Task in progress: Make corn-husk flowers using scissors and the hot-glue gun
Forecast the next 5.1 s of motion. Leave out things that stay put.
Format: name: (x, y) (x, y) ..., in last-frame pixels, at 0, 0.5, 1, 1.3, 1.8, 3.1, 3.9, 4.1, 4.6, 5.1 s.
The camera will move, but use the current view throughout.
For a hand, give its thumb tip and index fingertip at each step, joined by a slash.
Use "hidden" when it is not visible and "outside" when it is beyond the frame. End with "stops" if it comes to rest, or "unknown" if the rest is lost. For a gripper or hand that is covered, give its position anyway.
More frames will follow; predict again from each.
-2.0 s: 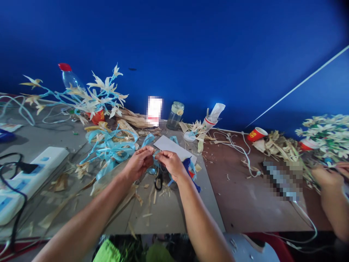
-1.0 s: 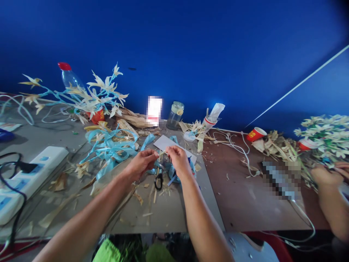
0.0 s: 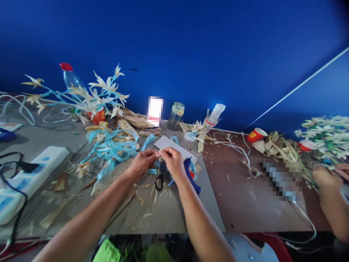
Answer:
thin twisted corn-husk strip: (159, 153) (161, 154) (160, 151) (159, 157) (150, 154) (160, 153) stops
left hand: (161, 154)/(158, 158) (158, 152)/(156, 154) (157, 151)/(155, 154) (158, 150)/(155, 153) (155, 152)/(153, 153) (161, 156)/(158, 159) (164, 157)/(160, 158) (161, 153)/(159, 159) (158, 150)/(158, 157) (160, 153)/(157, 156)
right hand: (160, 151)/(160, 156) (165, 148)/(167, 154) (165, 150)/(171, 158) (167, 146)/(168, 158) (152, 160)/(147, 152) (161, 150)/(167, 154) (161, 149)/(166, 154) (160, 150)/(166, 153) (163, 148)/(168, 148) (168, 146)/(172, 147)

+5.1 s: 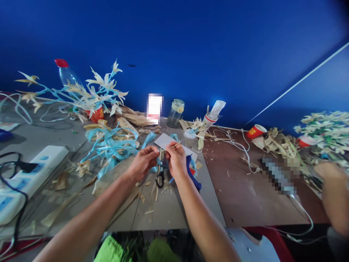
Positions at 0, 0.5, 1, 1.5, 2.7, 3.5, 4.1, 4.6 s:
black-handled scissors: (160, 174) (160, 174) (159, 178) (158, 166) (162, 143) (162, 143) (160, 148) (156, 160)
thin twisted corn-husk strip: (162, 150) (157, 143) (151, 141) (150, 142) (155, 146) (157, 144) (149, 134) (148, 133)
left hand: (161, 151)/(157, 153) (151, 145)/(149, 145) (148, 143)/(146, 144) (147, 142)/(145, 144) (154, 148)/(151, 149) (155, 147)/(151, 149) (143, 140)/(142, 144) (142, 139)/(141, 143)
right hand: (169, 143)/(172, 145) (173, 141)/(172, 146) (154, 175)/(158, 167) (153, 171)/(156, 158) (173, 146)/(167, 141) (163, 146)/(160, 145) (159, 151)/(157, 148) (151, 163)/(150, 155)

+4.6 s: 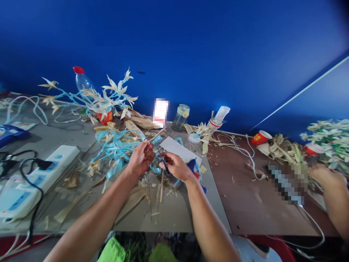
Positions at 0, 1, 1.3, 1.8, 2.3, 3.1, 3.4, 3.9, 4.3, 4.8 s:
black-handled scissors: (164, 162) (162, 163) (162, 163) (164, 160) (168, 153) (163, 165) (168, 162) stops
thin twisted corn-husk strip: (156, 136) (156, 138) (156, 138) (155, 139) (161, 147) (160, 149) (163, 148) (168, 150) (168, 149) (166, 152)
left hand: (150, 141)/(149, 145) (150, 142)/(148, 147) (149, 141)/(149, 147) (150, 142)/(149, 147) (159, 146)/(156, 151) (160, 147)/(156, 151) (163, 149)/(159, 151) (162, 147)/(167, 151) (161, 147)/(165, 146) (167, 152)/(163, 153)
right hand: (159, 165)/(157, 157) (159, 168)/(155, 160) (158, 168)/(154, 160) (161, 162)/(157, 158) (164, 159)/(167, 153) (162, 163)/(164, 165) (167, 154)/(164, 149) (170, 150)/(169, 152) (175, 148)/(176, 150) (167, 152)/(166, 154)

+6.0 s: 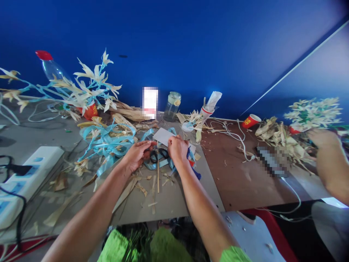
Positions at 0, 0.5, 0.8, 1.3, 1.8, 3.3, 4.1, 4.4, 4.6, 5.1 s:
thin twisted corn-husk strip: (160, 142) (158, 141) (157, 136) (154, 137) (138, 135) hidden hidden hidden hidden hidden
wide pale corn-husk sheet: hidden hidden hidden hidden hidden (154, 139) (156, 137) (161, 148) (164, 149) (164, 154)
left hand: (153, 143)/(156, 144) (152, 142)/(154, 143) (148, 140)/(150, 139) (146, 137)/(148, 138) (139, 133)/(141, 133) (139, 131)/(142, 132) (153, 141)/(149, 143) (157, 142)/(154, 146) (158, 143)/(155, 147) (161, 150)/(157, 151)
right hand: (171, 141)/(169, 143) (170, 143)/(169, 143) (174, 139)/(170, 135) (165, 138)/(167, 147) (146, 157)/(145, 156) (166, 143)/(161, 144) (163, 141)/(170, 127) (162, 142)/(162, 137) (164, 143)/(162, 142) (162, 146)/(161, 149)

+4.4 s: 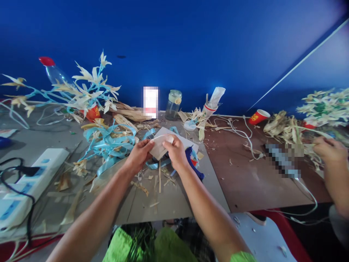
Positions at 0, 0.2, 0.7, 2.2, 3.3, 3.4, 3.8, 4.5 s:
black-handled scissors: (158, 159) (158, 159) (158, 159) (158, 159) (158, 159) (158, 159) (158, 159) (160, 150)
wide pale corn-husk sheet: (160, 147) (163, 149) (164, 154) (169, 146) (153, 161) stops
small corn-husk petal piece: hidden hidden hidden (146, 136) (149, 132) (149, 133) (152, 135) (154, 137)
left hand: (157, 141)/(155, 145) (158, 142)/(156, 147) (161, 149)/(158, 150) (151, 141)/(149, 143) (150, 139)/(148, 139) (151, 139)/(148, 140) (153, 140)/(150, 144) (153, 140)/(150, 145)
right hand: (163, 141)/(162, 136) (164, 142)/(162, 141) (162, 146)/(162, 148) (162, 143)/(162, 143) (167, 140)/(164, 139) (171, 137)/(169, 136) (165, 144)/(163, 143) (160, 154)/(161, 148)

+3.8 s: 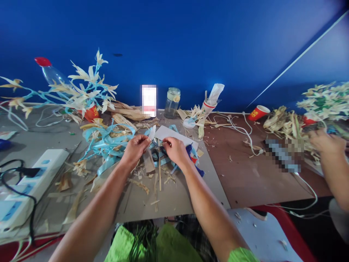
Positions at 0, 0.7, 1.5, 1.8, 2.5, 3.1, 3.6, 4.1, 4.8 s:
black-handled scissors: (161, 151) (160, 149) (162, 140) (154, 147) (164, 135) (158, 147) (157, 147) (161, 141) (173, 130)
small corn-husk petal piece: (152, 134) (153, 136) (149, 132) (150, 133) (150, 132) (150, 132) (148, 132) (148, 133) (160, 141)
left hand: (152, 139)/(149, 143) (152, 139)/(149, 144) (150, 137)/(147, 140) (150, 137)/(150, 141) (149, 135)/(146, 139) (148, 136)/(146, 139) (148, 136)/(145, 140) (148, 136)/(147, 138) (159, 144)/(157, 143)
right hand: (164, 143)/(162, 142) (159, 153)/(161, 147) (163, 142)/(164, 143) (153, 149)/(151, 148) (164, 143)/(161, 136) (156, 155)/(152, 149) (157, 154)/(152, 149) (159, 146)/(157, 142) (166, 135)/(169, 129)

